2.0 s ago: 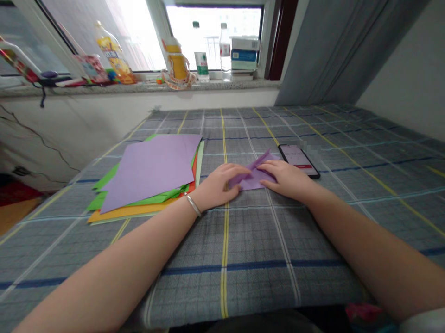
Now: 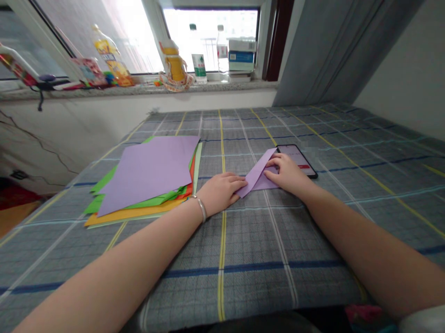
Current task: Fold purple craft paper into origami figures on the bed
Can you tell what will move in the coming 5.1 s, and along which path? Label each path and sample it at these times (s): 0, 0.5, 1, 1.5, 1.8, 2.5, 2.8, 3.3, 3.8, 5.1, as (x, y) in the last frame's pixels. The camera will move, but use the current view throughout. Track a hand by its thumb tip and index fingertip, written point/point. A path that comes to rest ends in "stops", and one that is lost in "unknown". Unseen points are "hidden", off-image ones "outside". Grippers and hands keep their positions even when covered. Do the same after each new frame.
folded purple origami paper: (257, 174) (258, 164) (247, 164) (244, 167) (243, 166) (238, 165) (237, 169) stops
left hand: (240, 195)/(248, 186) (237, 185)/(253, 168) (237, 183)/(246, 179) (248, 193)/(257, 178) (248, 199)/(256, 177) (241, 186)/(248, 177) (243, 189)/(251, 184) (245, 197)/(254, 182) (246, 198)/(250, 186) (246, 197)/(254, 188)
right hand: (265, 171)/(264, 168) (277, 151)/(274, 150) (261, 171)/(260, 163) (253, 177)/(256, 175) (253, 178)/(256, 176) (258, 182)/(258, 175) (258, 183)/(255, 180) (261, 188)/(254, 184) (259, 188)/(255, 187) (256, 186)/(261, 185)

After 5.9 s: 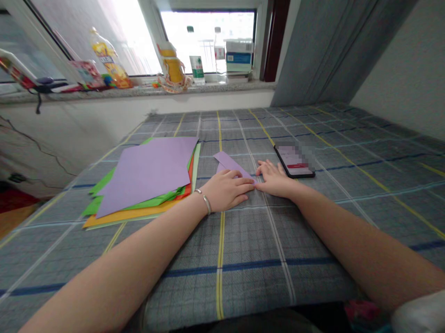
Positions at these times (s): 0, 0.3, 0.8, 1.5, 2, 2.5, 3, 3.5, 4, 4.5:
folded purple origami paper: (234, 168) (234, 168) (235, 169) (235, 169) (233, 170) (235, 171) (231, 165) (242, 192) (259, 203) (249, 185)
left hand: (248, 197)/(255, 188) (249, 198)/(254, 188) (242, 195)/(247, 188) (242, 194)/(248, 183) (242, 195)/(251, 188) (238, 185)/(237, 178) (229, 172)/(214, 158) (236, 188)/(245, 186) (246, 213)/(264, 198) (249, 197)/(251, 179)
right hand: (255, 185)/(256, 177) (257, 186)/(256, 175) (265, 187)/(256, 176) (257, 186)/(256, 181) (255, 181)/(258, 184) (251, 187)/(256, 183) (255, 184)/(256, 184) (264, 174)/(261, 174) (259, 175)/(248, 170) (254, 170)/(246, 170)

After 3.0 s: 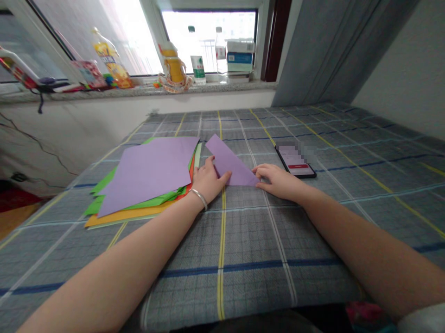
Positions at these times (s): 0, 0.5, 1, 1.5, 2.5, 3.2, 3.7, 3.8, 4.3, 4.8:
folded purple origami paper: (232, 166) (243, 192) (260, 203) (250, 185) (236, 174) stops
left hand: (230, 172)/(215, 158) (237, 188)/(246, 186) (247, 213)/(266, 199) (250, 197)/(252, 179) (241, 188)/(249, 175) (244, 186)/(247, 179) (243, 187)/(248, 185) (245, 186)/(249, 183) (238, 181)/(247, 181) (241, 184)/(247, 182)
right hand: (256, 185)/(257, 185) (265, 175)/(262, 174) (260, 175)/(248, 170) (255, 170)/(247, 170) (256, 192)/(245, 176) (256, 181)/(249, 176) (259, 176)/(250, 171) (260, 176)/(250, 172) (269, 187)/(254, 186) (251, 182)/(250, 182)

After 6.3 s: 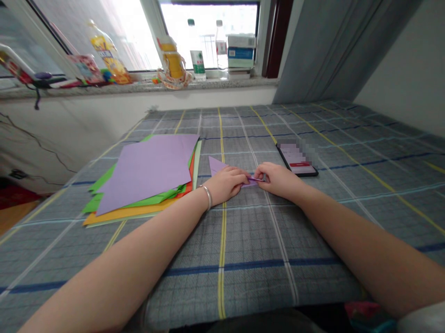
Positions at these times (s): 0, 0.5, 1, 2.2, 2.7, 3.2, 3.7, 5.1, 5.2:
folded purple origami paper: (235, 170) (235, 171) (234, 171) (235, 172) (234, 172) (239, 166) (248, 164) (254, 170) (255, 171)
left hand: (241, 185)/(248, 187) (240, 187)/(248, 188) (241, 188)/(251, 189) (237, 187)/(240, 188) (243, 187)/(237, 171) (239, 179)/(239, 160) (241, 176)/(236, 146) (242, 195)/(250, 179) (240, 196)/(249, 180)
right hand: (260, 182)/(256, 181) (265, 186)/(257, 184) (254, 183)/(248, 174) (268, 176)/(254, 176) (245, 187)/(255, 180) (252, 174)/(258, 174) (255, 177)/(256, 179) (248, 195)/(250, 196) (247, 194)/(248, 194)

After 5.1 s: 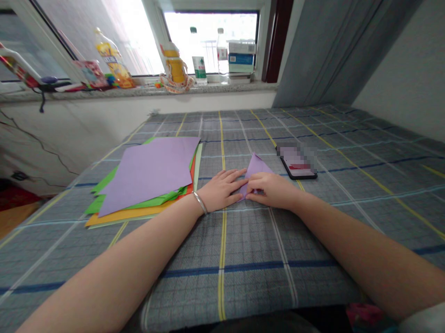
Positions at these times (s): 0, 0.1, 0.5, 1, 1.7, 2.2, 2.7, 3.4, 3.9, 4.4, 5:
folded purple origami paper: (254, 173) (255, 173) (254, 173) (254, 172) (255, 174) (254, 176) (253, 177) (253, 177) (252, 173) (251, 161) (252, 169)
left hand: (243, 197)/(250, 181) (240, 198)/(249, 183) (235, 193)/(249, 184) (242, 199)/(246, 185) (243, 199)/(244, 201) (242, 200)/(242, 202) (237, 201)/(236, 205) (239, 183)/(240, 186) (243, 195)/(239, 181) (245, 186)/(243, 184) (249, 189)/(249, 165)
right hand: (248, 197)/(250, 198) (247, 196)/(248, 197) (245, 193)/(248, 193) (246, 193)/(249, 190) (248, 196)/(246, 188) (254, 194)/(247, 182) (258, 193)/(250, 180) (266, 183)/(259, 171) (263, 178)/(265, 152) (253, 172)/(258, 147) (251, 176)/(252, 150)

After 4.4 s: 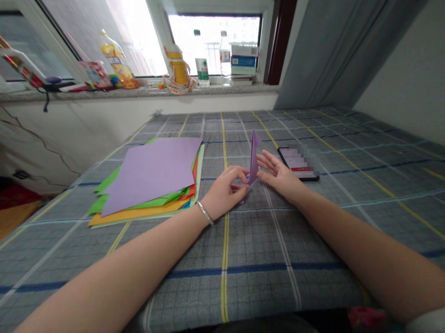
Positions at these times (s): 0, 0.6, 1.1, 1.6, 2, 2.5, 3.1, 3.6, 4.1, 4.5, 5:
folded purple origami paper: (254, 163) (255, 170) (252, 171) (246, 166) (244, 169) (249, 176) (249, 182) stops
left hand: (248, 187)/(246, 185) (252, 190)/(252, 166) (240, 180)/(244, 158) (246, 176)/(239, 153) (236, 174)/(242, 158) (236, 170)/(241, 160) (232, 175)/(240, 169) (231, 180)/(234, 176) (231, 185)/(236, 181) (236, 189)/(246, 179) (249, 196)/(251, 179)
right hand: (256, 173)/(260, 148) (254, 177)/(255, 151) (259, 174)/(246, 163) (253, 175)/(254, 171) (258, 175)/(261, 173) (265, 175)/(262, 167) (264, 178)/(265, 176) (270, 180)/(270, 182) (271, 182)/(273, 187) (271, 182)/(272, 186) (259, 183)/(259, 177)

